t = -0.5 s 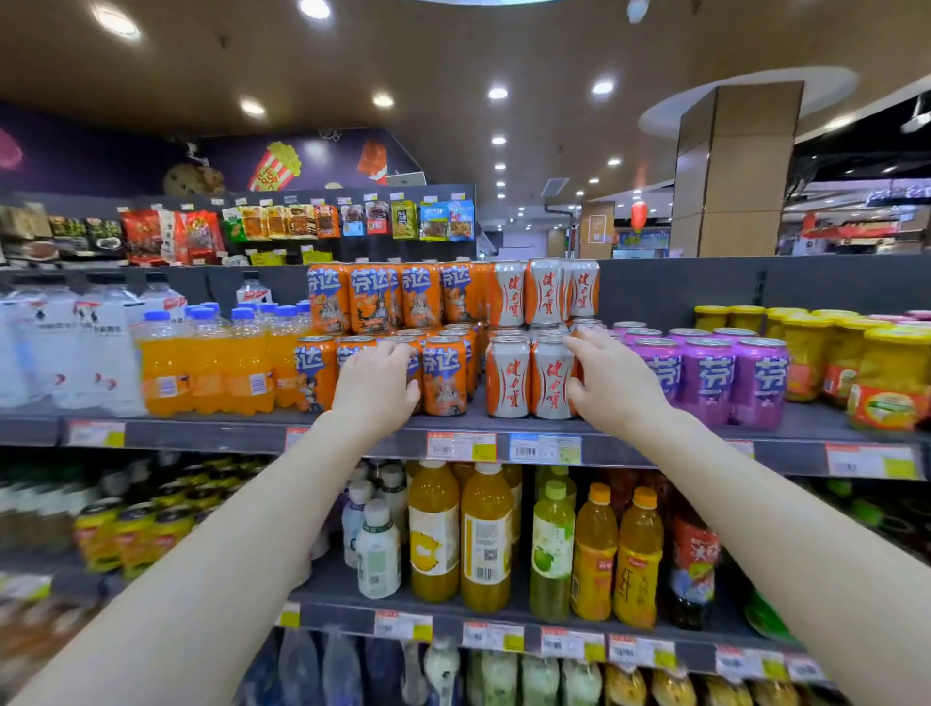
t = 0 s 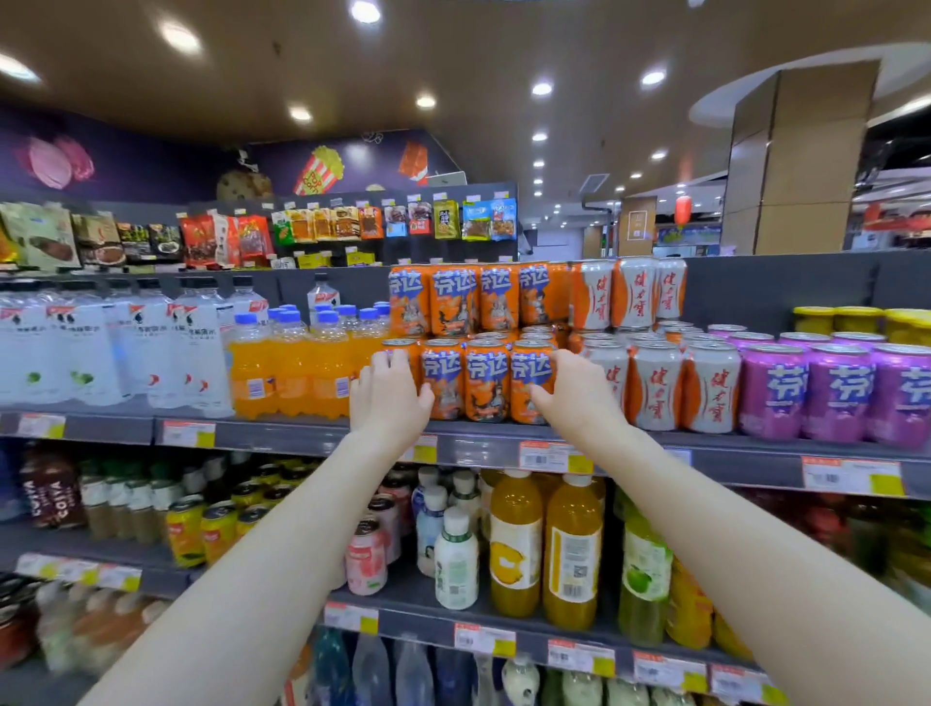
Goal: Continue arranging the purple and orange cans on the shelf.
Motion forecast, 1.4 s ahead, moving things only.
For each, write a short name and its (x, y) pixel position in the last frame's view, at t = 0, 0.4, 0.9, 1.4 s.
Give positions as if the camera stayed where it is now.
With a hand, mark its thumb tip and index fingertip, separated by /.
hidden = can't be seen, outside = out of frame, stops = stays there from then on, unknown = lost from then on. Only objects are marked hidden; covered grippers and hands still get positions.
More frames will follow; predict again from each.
left hand: (427, 382)/(402, 361) (413, 384)/(373, 362) (418, 384)/(378, 362) (416, 380)/(380, 352)
right hand: (530, 384)/(548, 364) (514, 395)/(549, 385) (521, 394)/(550, 385) (531, 390)/(556, 380)

